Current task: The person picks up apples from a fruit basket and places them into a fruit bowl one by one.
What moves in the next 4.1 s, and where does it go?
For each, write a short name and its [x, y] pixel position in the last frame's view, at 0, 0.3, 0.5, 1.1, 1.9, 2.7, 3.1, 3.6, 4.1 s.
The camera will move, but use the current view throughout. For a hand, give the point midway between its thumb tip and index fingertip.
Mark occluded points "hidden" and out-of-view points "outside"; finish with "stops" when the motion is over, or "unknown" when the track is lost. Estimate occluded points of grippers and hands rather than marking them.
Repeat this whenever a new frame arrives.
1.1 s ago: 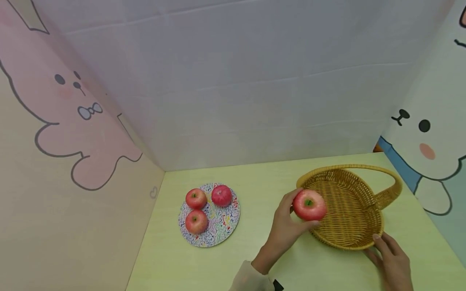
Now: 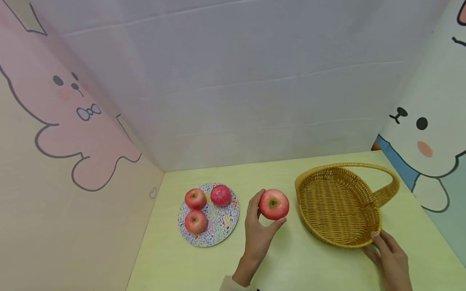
red apple: [274, 205] [266, 205] [260, 207] [245, 212] [228, 216] [224, 217] stops
left hand: [274, 203] [266, 205] [260, 206] [244, 210] [227, 215] [221, 216] stops

